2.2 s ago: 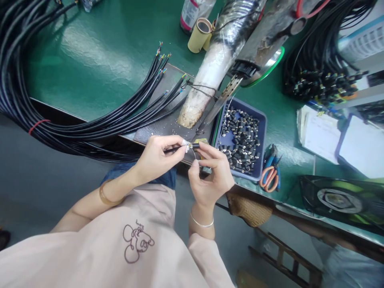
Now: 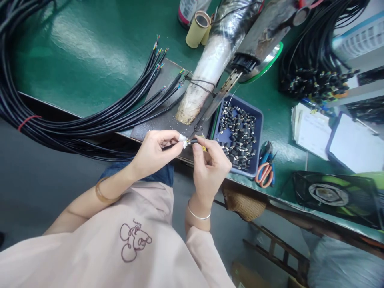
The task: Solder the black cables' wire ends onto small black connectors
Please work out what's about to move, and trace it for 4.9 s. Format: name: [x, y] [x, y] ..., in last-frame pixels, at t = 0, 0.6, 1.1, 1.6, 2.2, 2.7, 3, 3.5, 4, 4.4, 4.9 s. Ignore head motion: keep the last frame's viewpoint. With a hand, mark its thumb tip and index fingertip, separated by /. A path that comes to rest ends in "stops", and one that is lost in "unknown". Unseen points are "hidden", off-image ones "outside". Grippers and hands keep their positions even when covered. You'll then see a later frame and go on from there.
black cable with colored wire ends: [169, 146] [168, 150] [172, 160] [168, 163] [167, 157] [167, 159] [164, 151] [166, 146] [167, 145] [167, 142] [168, 140]
small black connector: [194, 141] [193, 147] [196, 159] [189, 158] [189, 156] [188, 153] [185, 155] [191, 150] [190, 147] [191, 143] [192, 140]
left hand: [186, 145]/[183, 151] [182, 150]/[182, 157] [186, 159]/[186, 163] [181, 158]/[184, 161] [180, 156]/[179, 161] [180, 154]/[181, 162] [184, 159]/[178, 158] [193, 157]/[177, 154] [190, 151]/[177, 152] [188, 145]/[181, 147] [188, 142]/[183, 145]
right hand: [196, 142]/[189, 139] [193, 149]/[189, 145] [201, 154]/[194, 165] [188, 159]/[186, 158] [187, 157]/[186, 164] [188, 155]/[185, 157] [182, 155]/[180, 159] [197, 158]/[198, 161] [192, 156]/[191, 165] [192, 153]/[191, 163] [193, 149]/[192, 158]

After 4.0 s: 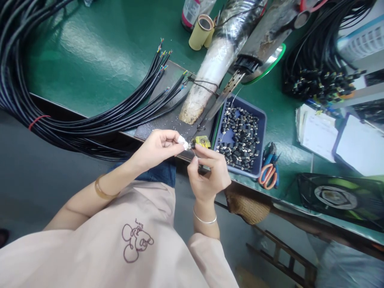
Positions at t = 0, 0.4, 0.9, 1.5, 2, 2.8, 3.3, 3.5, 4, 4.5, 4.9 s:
black cable with colored wire ends: [170, 144] [170, 141] [171, 140] [172, 142] [172, 141] [165, 176] hidden hidden hidden hidden hidden
small black connector: [193, 146] [194, 142] [195, 140] [195, 141] [196, 139] [181, 180] hidden hidden hidden hidden hidden
black cable with colored wire ends: hidden hidden hidden hidden hidden hidden [165, 115] [161, 134] [174, 157] [166, 148] [172, 154]
small black connector: hidden hidden hidden hidden hidden hidden hidden hidden hidden [207, 158] [201, 151]
thin silver solder wire: [226, 124] [227, 122] [227, 121] [228, 121] [228, 118] [233, 129] [243, 119] [246, 116] [248, 109] [233, 126] [226, 126]
left hand: [192, 150]/[180, 151] [190, 145]/[184, 146] [191, 141]/[186, 144] [188, 141]/[185, 146] [188, 140]/[186, 146] [174, 177]/[175, 182] [161, 118]/[162, 120] [166, 135]/[163, 140] [194, 172]/[189, 172] [188, 153]/[180, 150] [194, 162]/[185, 160]
right hand: [195, 155]/[193, 164] [195, 152]/[194, 162] [196, 149]/[195, 157] [196, 148]/[195, 157] [195, 148]/[195, 157] [226, 165]/[229, 166] unknown

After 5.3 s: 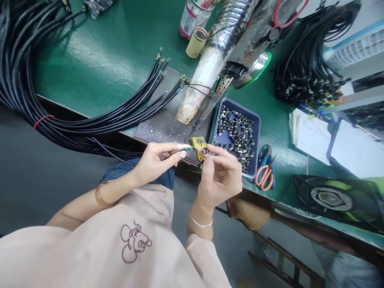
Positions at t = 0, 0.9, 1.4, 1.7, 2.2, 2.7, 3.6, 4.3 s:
black cable with colored wire ends: [171, 152] [168, 152] [167, 153] [167, 152] [167, 149] [169, 145] stops
small black connector: [205, 151] [192, 146] [190, 147] [188, 146] [188, 150] [189, 144] [192, 140] [191, 143]
left hand: [188, 156]/[191, 151] [183, 155]/[179, 157] [179, 151]/[173, 162] [178, 151]/[171, 159] [185, 153]/[176, 154] [187, 145]/[180, 148] [187, 140]/[182, 145] [185, 143]/[179, 149]
right hand: [204, 159]/[206, 159] [191, 152]/[187, 149] [186, 154]/[182, 149] [184, 154]/[179, 150] [191, 154]/[191, 158] [188, 150]/[188, 155] [191, 146]/[188, 149] [191, 150]/[190, 153]

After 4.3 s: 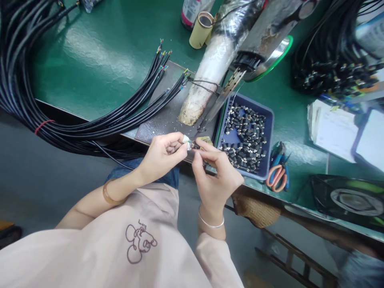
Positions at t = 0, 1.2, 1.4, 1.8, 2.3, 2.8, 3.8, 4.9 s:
small black connector: [196, 146] [194, 141] [195, 142] [196, 148] [194, 158] [191, 154] [195, 143] [195, 145]
left hand: [189, 146]/[183, 152] [190, 144]/[183, 149] [191, 144]/[183, 149] [190, 150]/[183, 155] [197, 160]/[184, 165] [191, 154]/[179, 157] [192, 146]/[185, 148] [187, 146]/[182, 149]
right hand: [195, 152]/[195, 156] [194, 147]/[192, 151] [194, 148]/[192, 152] [196, 155]/[196, 158] [198, 161]/[193, 152] [192, 163]/[185, 152] [194, 149]/[194, 153] [192, 153]/[192, 159]

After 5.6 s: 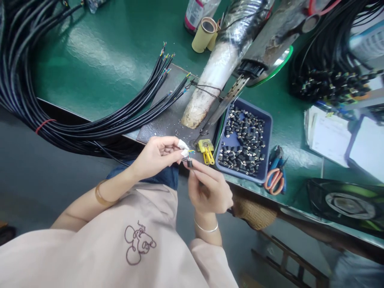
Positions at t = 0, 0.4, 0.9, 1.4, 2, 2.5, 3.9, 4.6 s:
black cable with colored wire ends: [172, 150] [174, 158] [172, 161] [173, 162] [174, 161] [173, 160] [171, 163] [170, 164]
small black connector: [190, 163] [197, 174] [198, 173] [198, 174] [198, 172] [199, 173] [202, 170] [200, 167]
left hand: [195, 158]/[186, 156] [197, 168]/[187, 169] [201, 167]/[186, 170] [198, 168]/[186, 175] [197, 168]/[186, 172] [199, 167]/[187, 170] [196, 173]/[188, 174] [193, 172]/[185, 175]
right hand: [194, 170]/[195, 170] [195, 164]/[191, 163] [199, 167]/[194, 165] [197, 163]/[194, 164] [197, 162]/[193, 163] [199, 165]/[195, 165] [196, 171]/[189, 168] [195, 164]/[189, 166]

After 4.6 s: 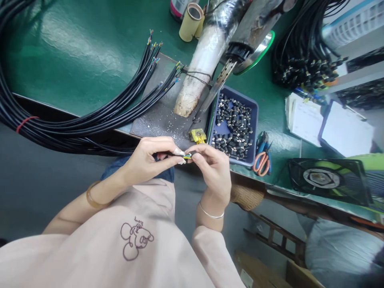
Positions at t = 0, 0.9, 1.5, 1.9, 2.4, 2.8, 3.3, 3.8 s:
black cable with colored wire ends: [165, 154] [166, 150] [170, 141] [169, 140] [168, 140] [168, 141] [170, 155] [166, 153]
small black connector: [194, 154] [190, 145] [192, 134] [192, 132] [193, 132] [191, 135] [193, 153] [191, 151]
thin silver solder wire: [217, 118] [232, 122] [220, 111] [220, 110] [220, 111] [220, 110] [219, 115] [218, 116]
left hand: [188, 160]/[181, 164] [180, 150]/[175, 155] [183, 139]/[175, 147] [182, 138]/[176, 145] [182, 138]/[176, 144] [181, 141]/[173, 147] [184, 156]/[182, 158] [186, 153]/[180, 160]
right hand: [189, 152]/[183, 155] [222, 155]/[229, 146] [192, 143]/[194, 146] [191, 140]/[192, 142] [191, 142]/[193, 146] [191, 144]/[193, 147] [193, 148]/[190, 157] [191, 149]/[188, 155]

